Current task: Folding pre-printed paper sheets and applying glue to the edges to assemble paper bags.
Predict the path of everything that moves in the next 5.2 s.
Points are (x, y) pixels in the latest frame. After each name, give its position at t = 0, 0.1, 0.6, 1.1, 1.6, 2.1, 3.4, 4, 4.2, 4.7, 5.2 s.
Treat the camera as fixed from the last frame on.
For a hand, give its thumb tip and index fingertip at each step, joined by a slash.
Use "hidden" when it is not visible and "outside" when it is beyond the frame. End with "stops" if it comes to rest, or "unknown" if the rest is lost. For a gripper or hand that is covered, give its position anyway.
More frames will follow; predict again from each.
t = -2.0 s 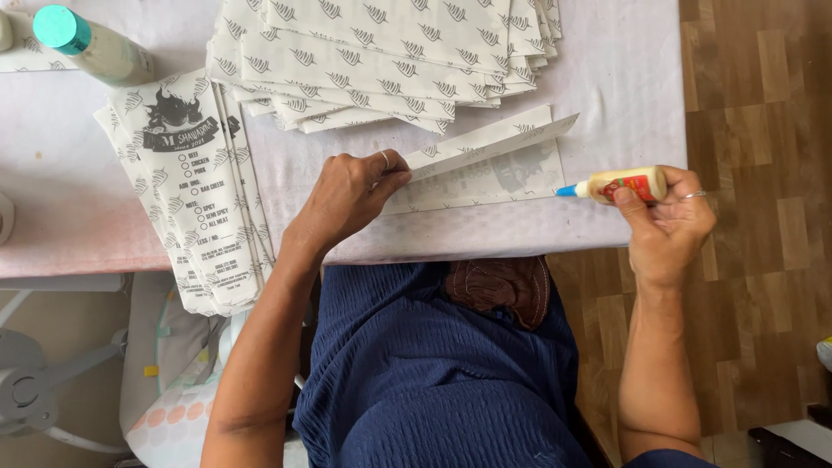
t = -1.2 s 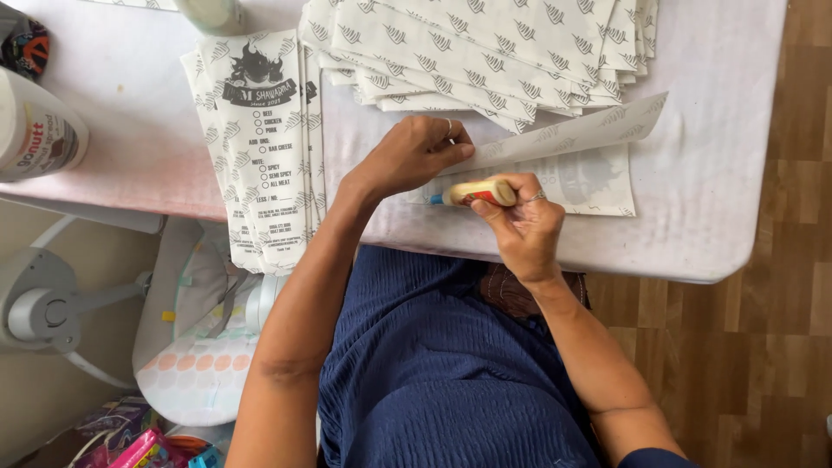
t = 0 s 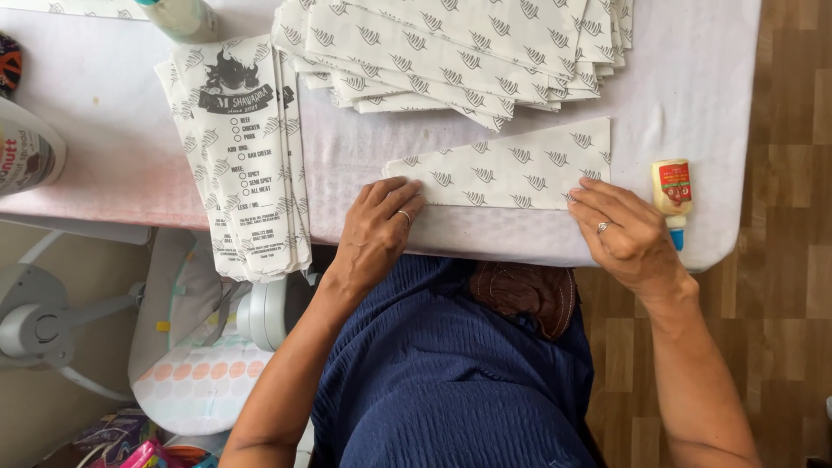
glue bottle with blue tip: (672, 195) (672, 195) (672, 195) (672, 195) (672, 195) (672, 195) (672, 195) (697, 194) (631, 210) (655, 215) (617, 213)
leaf-print paper bag: (507, 169) (508, 170) (507, 170) (503, 170) (506, 169) (498, 174) (463, 21) stops
leaf-print paper bag: (244, 156) (244, 156) (244, 156) (244, 156) (244, 156) (244, 156) (485, 164) (496, 179) (500, 180) stops
left hand: (415, 203)/(422, 194) (412, 202)/(421, 194) (420, 206)/(443, 193) (420, 217)/(449, 200) (495, 184)/(498, 143) (400, 214)/(405, 163) (278, 163)/(273, 151) (455, 207)/(459, 202) (444, 189)/(441, 189) stops
right hand: (575, 204)/(572, 206) (575, 203)/(573, 206) (576, 204)/(574, 209) (509, 198)/(515, 137) (519, 210)/(535, 129) (494, 240)/(530, 144) (582, 189)/(555, 185) (677, 196)/(707, 182) (617, 217)/(645, 196) (641, 215)/(668, 203) (611, 213)/(635, 202)

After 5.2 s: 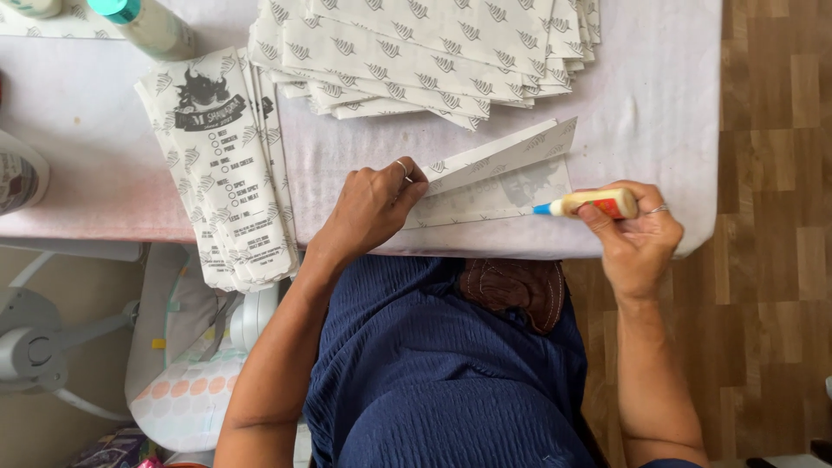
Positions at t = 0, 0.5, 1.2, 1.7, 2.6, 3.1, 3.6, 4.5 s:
glue bottle with blue tip: (594, 204) (447, 217) (630, 186) (641, 183) stops
leaf-print paper bag: (484, 179) (493, 169) (470, 184) (465, 183) (457, 188) (462, 186) (489, 188) (424, 76)
leaf-print paper bag: (229, 169) (229, 169) (229, 169) (229, 169) (229, 169) (229, 169) (229, 169) (481, 175)
left hand: (421, 188)/(417, 187) (410, 176)/(412, 177) (428, 225)/(431, 212) (426, 226)/(430, 220) (385, 233)/(371, 239) (457, 233)/(392, 167) (495, 271)/(485, 188) (218, 172)/(184, 157)
right hand: (589, 205)/(611, 193) (431, 222)/(445, 205) (629, 173)/(672, 152) (534, 209)/(525, 211) (468, 216)/(470, 147) (470, 220)/(491, 136) (584, 167)/(573, 128) (554, 208)/(532, 196)

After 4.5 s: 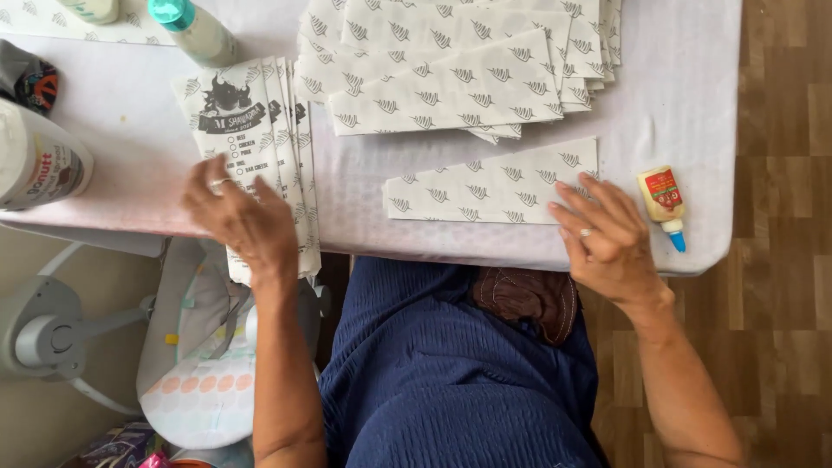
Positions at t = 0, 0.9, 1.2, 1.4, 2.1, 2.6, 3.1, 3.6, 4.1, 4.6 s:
glue bottle with blue tip: (663, 200) (575, 215) (644, 219) (676, 222) (502, 214) (442, 210) (495, 254) (575, 269) (669, 240) (668, 205)
leaf-print paper bag: (501, 186) (515, 184) (513, 184) (516, 184) (524, 177) (522, 180) (500, 186) (504, 185) (496, 191) (451, 82)
leaf-print paper bag: (244, 166) (244, 166) (244, 166) (244, 166) (244, 166) (244, 166) (244, 166) (244, 166) (244, 166) (341, 159)
left hand: (251, 173)/(222, 157) (457, 189)/(449, 190) (453, 189)/(448, 190) (455, 186)/(448, 189) (448, 176)/(444, 177) (448, 175)/(445, 181) (458, 247)/(472, 219) (473, 262)/(486, 216) (468, 260)/(475, 218) (306, 200)/(282, 188)
right hand: (571, 220)/(550, 207) (557, 223)/(576, 206) (630, 221)/(660, 210) (654, 220)/(693, 217) (493, 219)/(511, 208) (429, 216)/(444, 199) (494, 247)/(489, 236) (585, 261)/(585, 245) (673, 230)/(685, 225) (556, 131)/(556, 102)

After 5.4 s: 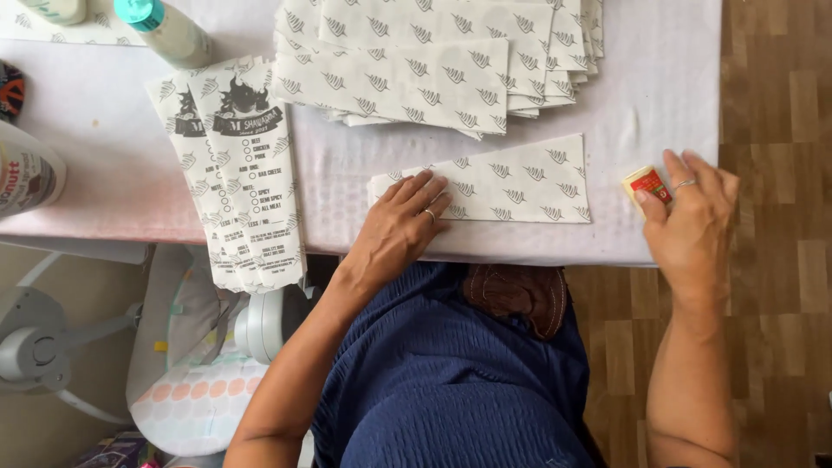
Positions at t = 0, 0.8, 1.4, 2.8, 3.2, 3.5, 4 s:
glue bottle with blue tip: (647, 190) (559, 212) (614, 215) (576, 258) (656, 214) (655, 197) (655, 197)
leaf-print paper bag: (487, 185) (503, 183) (504, 178) (489, 182) (487, 193) stops
left hand: (448, 221)/(450, 200) (437, 182)/(428, 185) (435, 178)/(425, 181) (441, 245)/(453, 211) (444, 234)/(449, 215) (448, 225)/(448, 222) (447, 224)/(445, 219)
right hand: (642, 199)/(669, 156) (552, 217)/(570, 202) (609, 215)/(636, 209) (594, 252)/(593, 240) (640, 204)/(668, 177) (563, 226)/(561, 224) (555, 233)/(553, 231)

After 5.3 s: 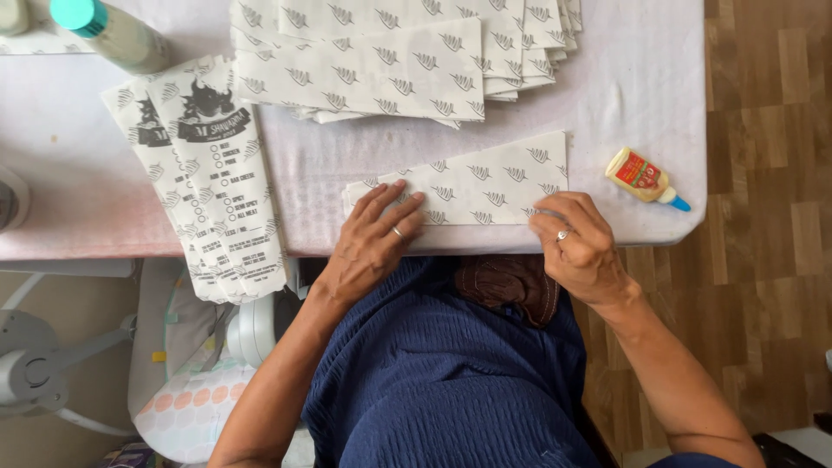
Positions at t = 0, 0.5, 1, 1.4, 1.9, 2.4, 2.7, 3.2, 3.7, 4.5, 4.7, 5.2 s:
glue bottle with blue tip: (642, 177) (642, 177) (642, 177) (642, 177) (654, 188) (571, 207) (619, 208) (641, 213) (561, 201) (583, 194) (523, 201) (421, 215)
leaf-print paper bag: (465, 186) (464, 193) (403, 71) (406, 24) stops
leaf-print paper bag: (226, 177) (226, 177) (320, 168) (462, 175) (478, 181) (477, 180) (472, 179) (472, 179) (484, 177) (500, 171) stops
leaf-print paper bag: hidden hidden (210, 167) (184, 153) (220, 178) stops
left hand: (424, 226)/(426, 214) (408, 252)/(415, 222) (257, 226)/(230, 214) (210, 210)/(183, 210) (444, 224)/(440, 204) (442, 216)/(433, 207) (431, 218)/(455, 202) (449, 213)/(469, 202) (455, 190)/(450, 191) (461, 169)/(455, 173) stops
right hand: (533, 221)/(532, 219) (548, 255)/(575, 200) (459, 134)/(445, 79) (575, 186)/(535, 182) (643, 184)/(659, 170) (565, 216)/(590, 198) (617, 213)/(645, 203) (640, 217)/(671, 209) (550, 206)/(575, 194) (574, 195)/(600, 187) (521, 206)/(542, 193) (419, 223)/(433, 208)

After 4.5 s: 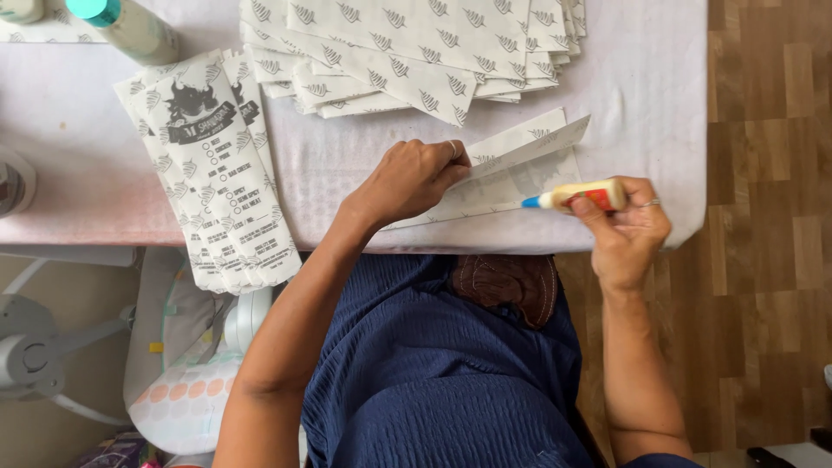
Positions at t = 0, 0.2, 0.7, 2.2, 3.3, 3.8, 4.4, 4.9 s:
glue bottle with blue tip: (582, 196) (522, 201) (420, 213) (643, 169) stops
leaf-print paper bag: (501, 172) (494, 169) (495, 168) (478, 175) (481, 177) (468, 183) (479, 180) (415, 17)
leaf-print paper bag: (224, 169) (224, 169) (224, 169) (224, 169) (224, 169) (224, 169) (224, 169) (256, 168)
left hand: (462, 168)/(456, 171) (461, 166)/(454, 170) (458, 166)/(452, 168) (410, 230)/(412, 225) (497, 189)/(478, 142) (469, 248)/(377, 173) (466, 252)/(464, 195) (220, 184)/(190, 170)
right hand: (574, 197)/(600, 190) (520, 206)/(542, 194) (419, 220)/(434, 206) (559, 197)/(554, 202) (544, 207)/(526, 122) (513, 219)/(526, 107) (535, 243)/(577, 164) (494, 87)/(478, 29)

